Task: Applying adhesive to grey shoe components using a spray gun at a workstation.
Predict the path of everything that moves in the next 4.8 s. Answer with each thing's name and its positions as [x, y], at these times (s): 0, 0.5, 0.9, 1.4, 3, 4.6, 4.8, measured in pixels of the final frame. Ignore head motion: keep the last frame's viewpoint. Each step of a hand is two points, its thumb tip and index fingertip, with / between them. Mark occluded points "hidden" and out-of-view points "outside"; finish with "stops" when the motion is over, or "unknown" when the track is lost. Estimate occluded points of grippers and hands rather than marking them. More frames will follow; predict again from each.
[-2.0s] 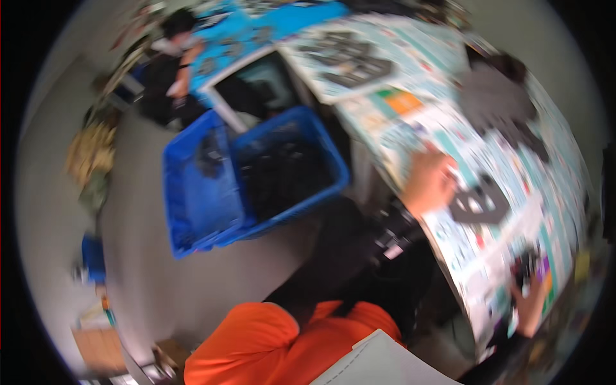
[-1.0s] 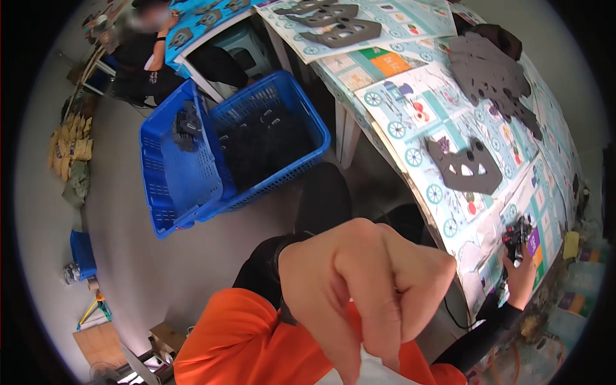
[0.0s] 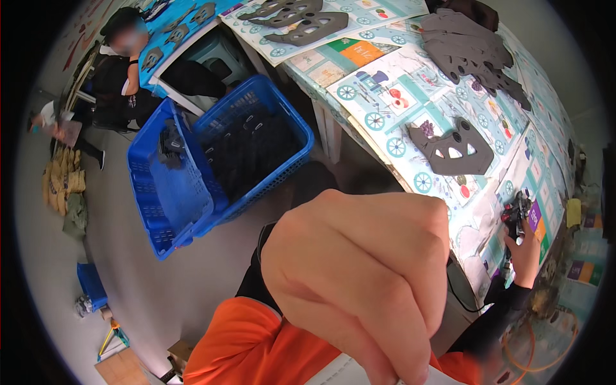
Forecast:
black and red spray gun: [516, 215] [515, 215] [532, 221] [513, 195] [499, 189] [510, 164] [508, 164]
left hand: outside/[417, 360] [432, 133]/[431, 128] [428, 139]/[427, 134] [425, 143]/[431, 136] stops
right hand: [508, 239]/[524, 218] [508, 238]/[524, 218] [520, 234]/[534, 218] [509, 232]/[497, 224] [492, 211]/[485, 201] [504, 180]/[498, 173] [502, 183]/[496, 174]

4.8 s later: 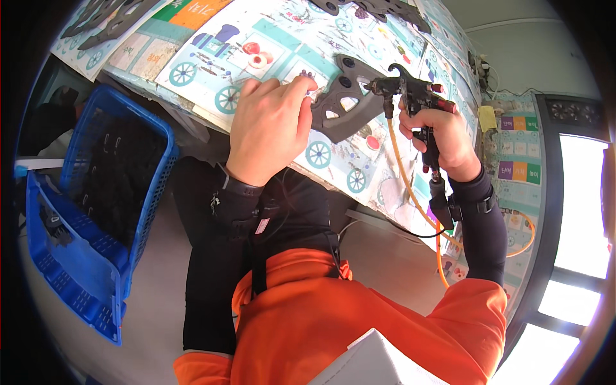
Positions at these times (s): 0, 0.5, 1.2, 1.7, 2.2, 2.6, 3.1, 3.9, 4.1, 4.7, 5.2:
black and red spray gun: [420, 97] [423, 114] [410, 123] [408, 120] [401, 137] [443, 133] [436, 149] [433, 156] stops
grey shoe panel with cutouts: [353, 99] [353, 99] [351, 99] [351, 98] [351, 100] [356, 94] [368, 110] stops
left hand: [306, 100]/[312, 89] [306, 96]/[312, 86] [306, 96]/[313, 87] [307, 96]/[314, 87] [306, 100]/[311, 90] [316, 94]/[316, 81] [135, 77]/[82, 73] outside/[238, 377] unknown
right hand: [416, 120]/[404, 109] [418, 136]/[409, 128] [409, 147]/[399, 140] [406, 144]/[395, 135] [402, 161]/[390, 154] [438, 148]/[438, 121] [421, 155]/[439, 132] [420, 150]/[439, 139] [374, 170]/[377, 156] [284, 164]/[282, 155] [321, 148]/[319, 140]

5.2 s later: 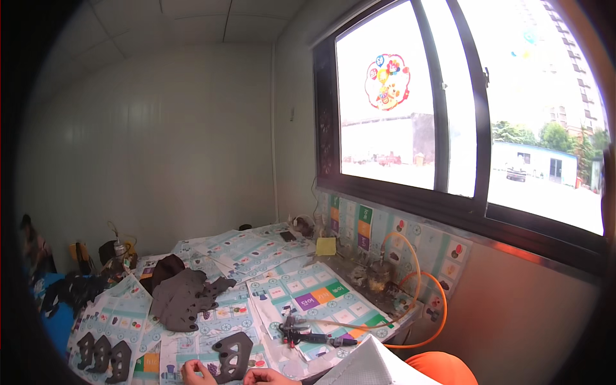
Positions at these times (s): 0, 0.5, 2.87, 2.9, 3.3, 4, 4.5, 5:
black and red spray gun: [295, 334] [304, 321] [295, 329] stops
grey shoe panel with cutouts: [233, 357] [233, 357] [215, 362] stops
left hand: [200, 364]/[197, 364] [218, 357]/[212, 355] [210, 369]/[209, 369] stops
right hand: outside [322, 319]/[312, 306] [318, 335]/[305, 322] [318, 335]/[305, 323] [318, 334]/[304, 322] [316, 331]/[306, 320] stops

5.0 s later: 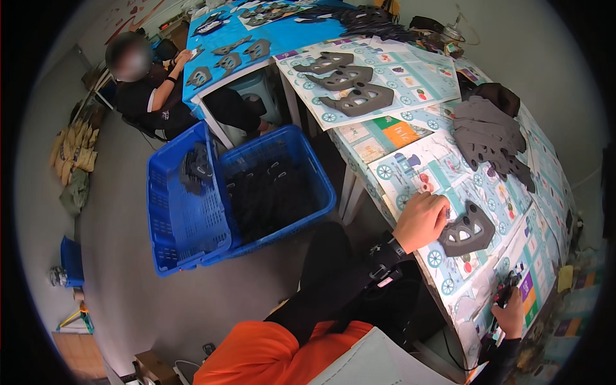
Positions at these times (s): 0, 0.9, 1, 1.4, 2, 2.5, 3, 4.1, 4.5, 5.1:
black and red spray gun: [504, 290] [512, 299] [521, 285] [522, 268] [499, 247] [495, 246] [496, 249] [517, 257] [522, 261] [516, 284]
left hand: [442, 209]/[443, 208] [445, 217]/[444, 212] [430, 204]/[432, 198] [439, 213]/[443, 208] [442, 221]/[452, 215] [444, 219]/[454, 214] unknown
right hand: [496, 307]/[508, 291] [501, 309]/[508, 297] [513, 299]/[519, 285] [520, 300]/[508, 272] [496, 264]/[483, 258] [486, 263]/[480, 261] [489, 265]/[483, 262] [515, 278]/[504, 264] [518, 281]/[509, 266] [506, 297]/[522, 280]

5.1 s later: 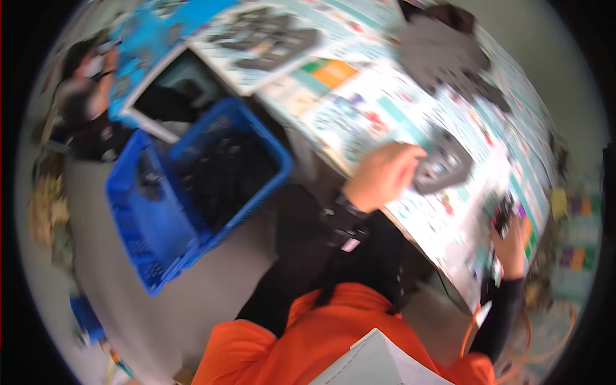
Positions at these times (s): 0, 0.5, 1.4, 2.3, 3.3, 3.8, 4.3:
black and red spray gun: [504, 215] [493, 209] [493, 209] [493, 209] [493, 209] [495, 212] [490, 217]
grey shoe panel with cutouts: [444, 165] [374, 30] outside outside outside outside hidden
grey shoe panel with cutouts: hidden hidden hidden [422, 63] [471, 171] [450, 184] [448, 181]
left hand: [414, 161]/[420, 153] [324, 34]/[325, 26] outside [406, 80]/[389, 45] [431, 174]/[422, 167] [411, 174]/[411, 162] [412, 183]/[416, 171]
right hand: [496, 229]/[510, 209] [441, 230]/[446, 218] [408, 237]/[420, 231] [421, 234]/[429, 221] [476, 180]/[468, 178] [490, 226]/[503, 207] [489, 253]/[474, 226]

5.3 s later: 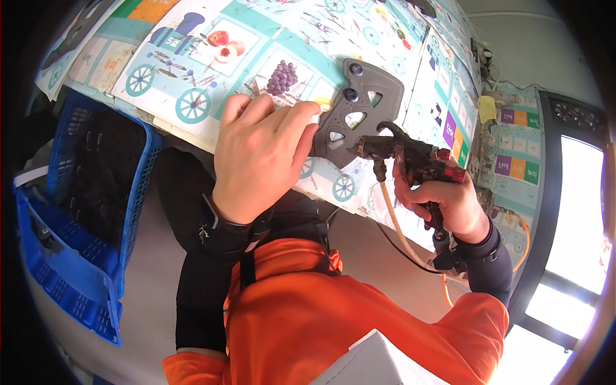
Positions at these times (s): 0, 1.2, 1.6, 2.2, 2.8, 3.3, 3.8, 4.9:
black and red spray gun: [422, 160] [445, 122] [439, 113] [438, 134] [427, 134] [429, 156] [418, 153] [417, 137]
right hand: [416, 196]/[400, 175] [437, 148]/[426, 134] [433, 138]/[422, 127] [430, 158]/[421, 149] [418, 163]/[409, 154] [422, 186]/[414, 180] [413, 186]/[399, 172] [408, 146]/[422, 135]

